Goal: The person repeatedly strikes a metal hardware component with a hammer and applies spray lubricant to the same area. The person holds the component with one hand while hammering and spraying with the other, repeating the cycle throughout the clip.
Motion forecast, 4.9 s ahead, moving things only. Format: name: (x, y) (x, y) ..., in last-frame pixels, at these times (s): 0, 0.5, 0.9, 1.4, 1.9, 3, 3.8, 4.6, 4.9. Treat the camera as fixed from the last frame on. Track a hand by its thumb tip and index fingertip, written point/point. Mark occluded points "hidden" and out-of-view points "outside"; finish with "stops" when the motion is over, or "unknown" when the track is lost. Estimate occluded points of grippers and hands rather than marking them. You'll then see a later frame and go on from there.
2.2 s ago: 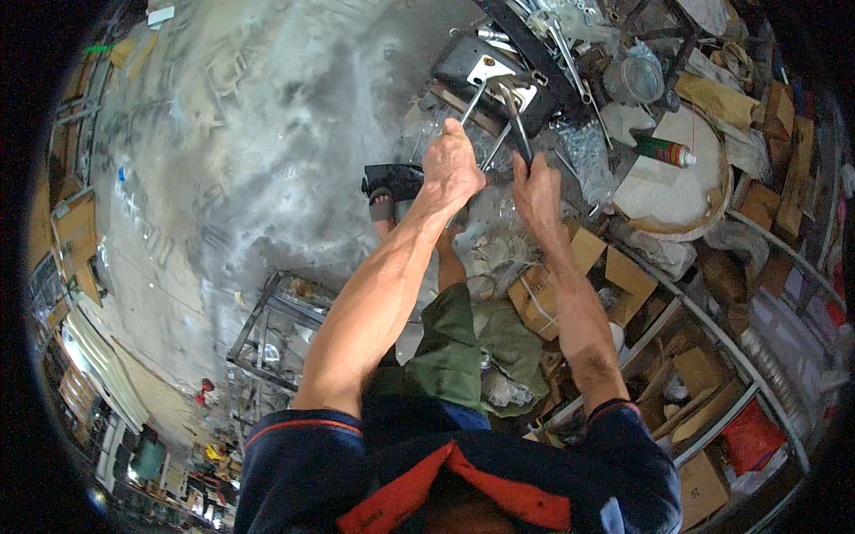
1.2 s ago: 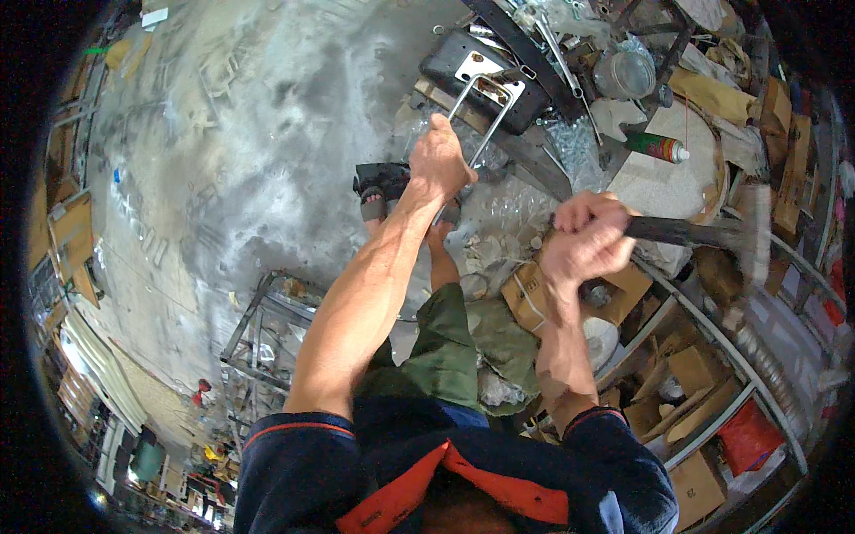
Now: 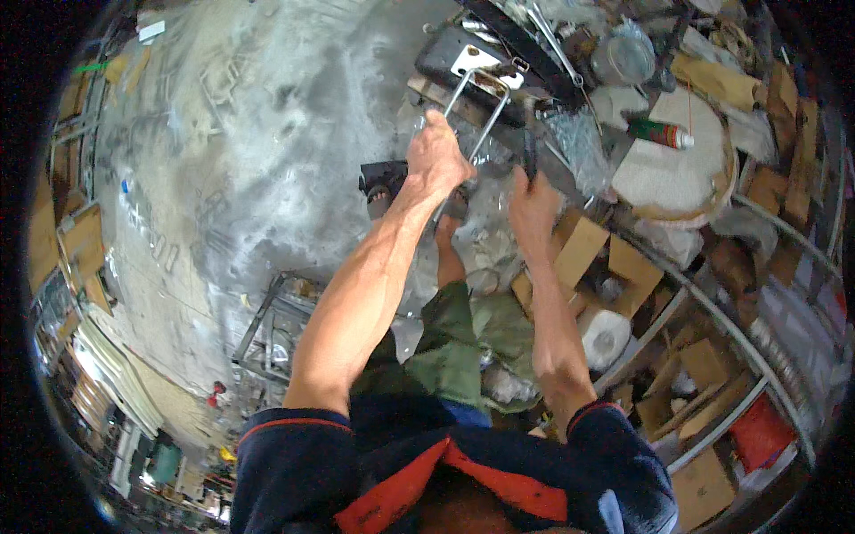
black pad with U-shaped metal bracket: (478, 77) (478, 79) (477, 76) (488, 79) (490, 79) (514, 62) (520, 43) (482, 34) (446, 48)
claw hammer with black handle: (529, 140) (555, 164) (524, 115) (671, 197) (547, 151) (593, 130) stops
left hand: (472, 170)/(436, 127) (473, 170)/(439, 131) (464, 163)/(436, 131) (472, 166)/(443, 130) (477, 169)/(438, 127) (490, 142)/(445, 122) (500, 91)/(468, 101) (465, 65)/(428, 94) (438, 77)/(402, 107)
right hand: (530, 175)/(533, 192) (535, 194)/(537, 201) (512, 157)/(521, 173) (598, 195)/(579, 208) (530, 169)/(532, 182) (449, 280)/(444, 287) (390, 384)/(360, 391) (632, 198)/(651, 200) (646, 138)/(680, 158)

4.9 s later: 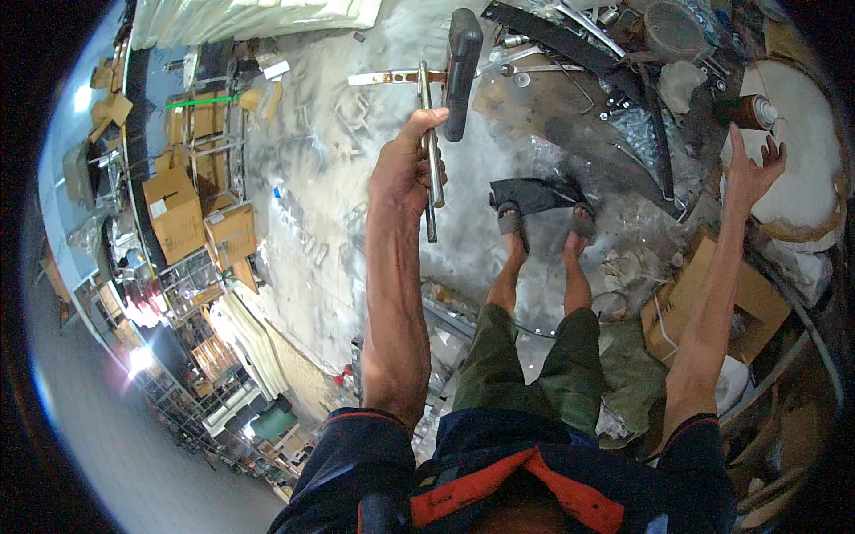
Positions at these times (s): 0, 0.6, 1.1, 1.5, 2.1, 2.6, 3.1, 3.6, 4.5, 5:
black pad with U-shaped metal bracket: (445, 80) (438, 97) (447, 101) (463, 116) (457, 119) (457, 120) (458, 122) (458, 124) (460, 126) (465, 127)
green and red spray can with straw: (743, 112) (769, 118) (667, 177) (549, 195) (504, 195) (502, 194) (501, 194) (496, 186) (506, 187) (530, 201)
left hand: (438, 108)/(430, 137) (416, 121)/(431, 150) (458, 178)/(432, 170) (464, 214)/(429, 183) (458, 212)/(417, 170) (457, 215)/(415, 170) (457, 217)/(416, 171) (460, 216)/(420, 172) (462, 214)/(425, 176) (465, 210)/(428, 178)
right hand: (731, 124)/(779, 145) (766, 106)/(786, 114) (674, 172)/(723, 113) (535, 182)/(569, 111) (491, 178)/(513, 127) (488, 175)/(513, 127) (487, 177)/(512, 127) (486, 177)/(500, 132) (500, 175)/(511, 131) (521, 181)/(553, 139)

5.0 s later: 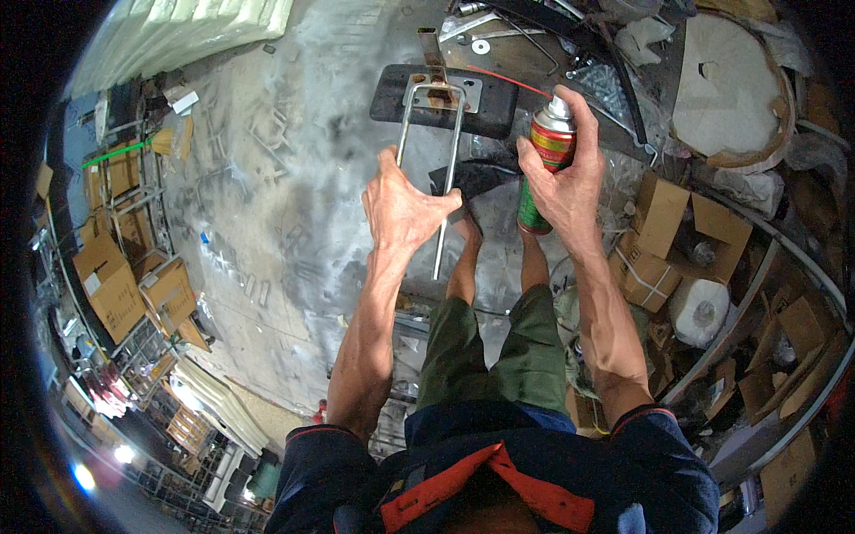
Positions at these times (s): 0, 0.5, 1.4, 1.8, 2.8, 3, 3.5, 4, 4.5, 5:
black pad with U-shaped metal bracket: (437, 97) (448, 89) (457, 89) (458, 91) stops
green and red spray can with straw: (548, 158) (557, 158) (573, 135) (568, 133) (570, 130) (570, 129) (570, 128) (562, 126) (561, 127) (592, 130)
left hand: (450, 190)/(400, 162) (459, 186)/(406, 150) (468, 180)/(424, 142) stops
right hand: (524, 142)/(559, 91) (537, 143)/(570, 94) (554, 135)/(570, 79) (548, 132)/(557, 75) (552, 132)/(554, 75) (551, 130)/(555, 73) (551, 131)/(553, 73) (546, 128)/(550, 72) (545, 130)/(546, 73) (571, 128)/(588, 71)

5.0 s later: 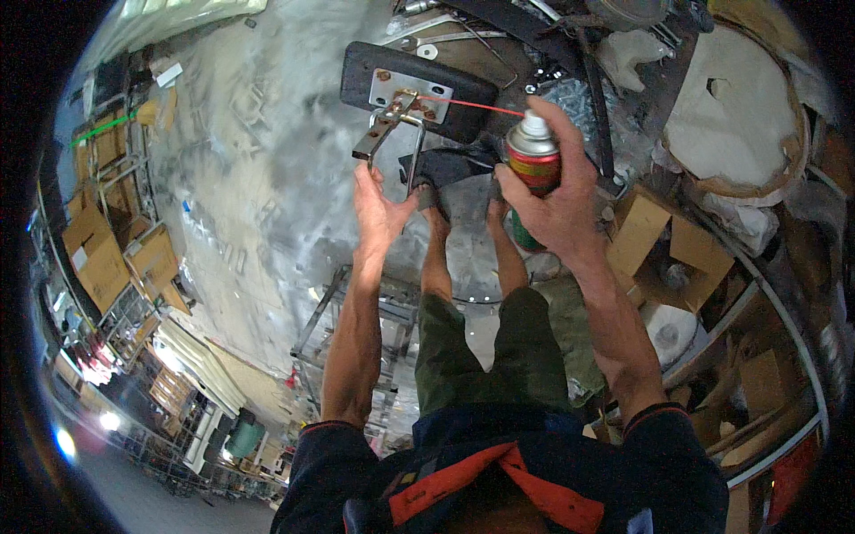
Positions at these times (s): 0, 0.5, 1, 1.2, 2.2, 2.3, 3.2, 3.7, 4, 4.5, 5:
black pad with U-shaped metal bracket: (405, 101) (396, 102) (408, 92) (405, 94) (403, 133) (400, 138) (390, 173) (397, 178) (386, 185) (382, 186) (402, 169)
green and red spray can with straw: (533, 171) (653, 200) (705, 109) (694, 103) stops
left hand: (416, 192)/(371, 156) (410, 193)/(366, 161) (413, 183)/(358, 152) (413, 184)/(362, 158) (376, 256)/(362, 218) (374, 258)/(361, 224) (389, 255)/(372, 254) (401, 279)/(364, 252) (379, 270)/(369, 248) (371, 260)/(393, 258) (410, 289)/(413, 221)
right hand: (505, 169)/(535, 101) (637, 181)/(695, 155) (697, 86)/(736, 102) (687, 86)/(722, 99) (521, 231)/(543, 209) (501, 238)/(519, 215) (430, 247)/(424, 235) (388, 248)/(408, 258) (403, 246)/(419, 259) (410, 244)/(412, 245) (424, 252)/(436, 259)

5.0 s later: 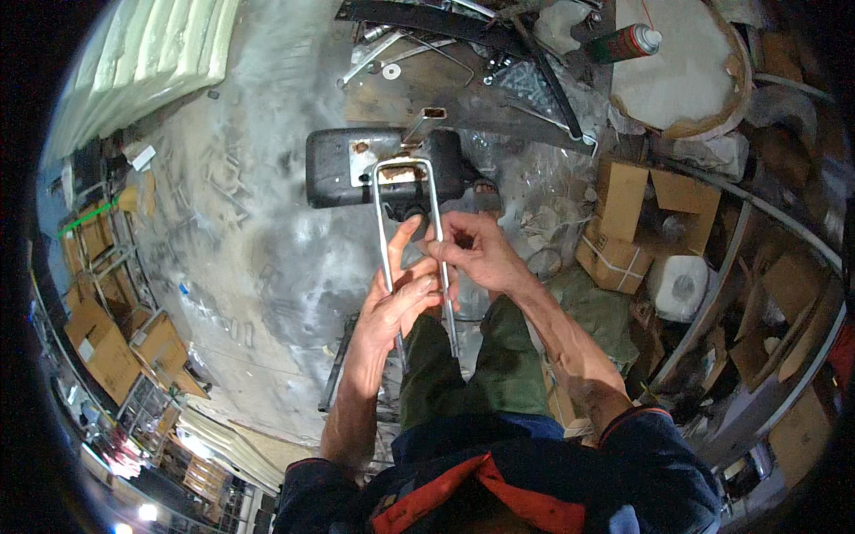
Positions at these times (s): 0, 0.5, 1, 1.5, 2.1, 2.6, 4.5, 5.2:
black pad with U-shaped metal bracket: (394, 166) (399, 105) (390, 118) (389, 134) (405, 127) (400, 128) (402, 119) (406, 106)
claw hammer with black handle: (548, 75) (548, 75) (548, 75) (548, 75) (548, 75) (548, 75) (533, 80) (465, 141)
left hand: (427, 273)/(413, 217) (420, 209)/(415, 159) (416, 212)/(368, 190) (407, 233)/(361, 209) (421, 221)/(369, 194) (417, 222)/(367, 195) (392, 197)/(407, 180) (431, 183)/(371, 157)
right hand: (430, 244)/(443, 249) (421, 179)/(420, 175) (441, 151)/(445, 153) (456, 65)/(460, 61) (394, 70)/(391, 51) (360, 65)/(359, 62) (530, 103)/(541, 103) (473, 176)/(485, 179)

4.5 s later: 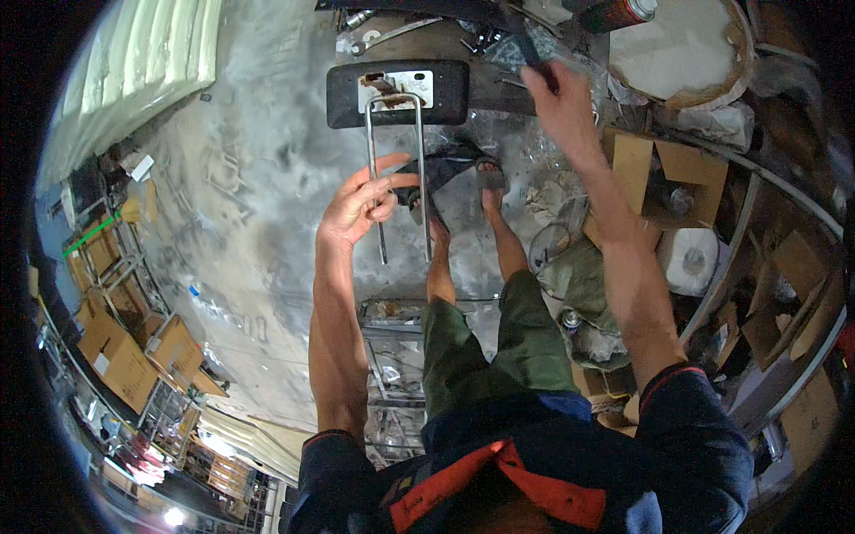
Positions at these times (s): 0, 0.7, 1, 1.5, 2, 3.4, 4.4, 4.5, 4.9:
black pad with U-shaped metal bracket: (395, 97) (398, 84) (392, 75) (406, 61) (404, 67) (420, 82) (425, 56) (417, 74) (421, 77)
claw hammer with black handle: (528, 49) (457, 116) (519, 80) (501, 80) (599, 29) (548, 24) (491, 22) (469, 21) outside
left hand: (390, 178)/(405, 158) (431, 160)/(367, 138) (417, 150)/(359, 128) (423, 144)/(366, 116) (411, 151)/(357, 120) (375, 164)/(350, 108) (350, 139)/(343, 78) stops
right hand: (527, 73)/(538, 73) (472, 150)/(484, 153) (492, 123)/(506, 119) (523, 99)/(537, 108) (546, 95)/(554, 104) (561, 78)/(574, 89) (536, 45)/(553, 49) (526, 56)/(550, 55) (554, 38)/(573, 53)

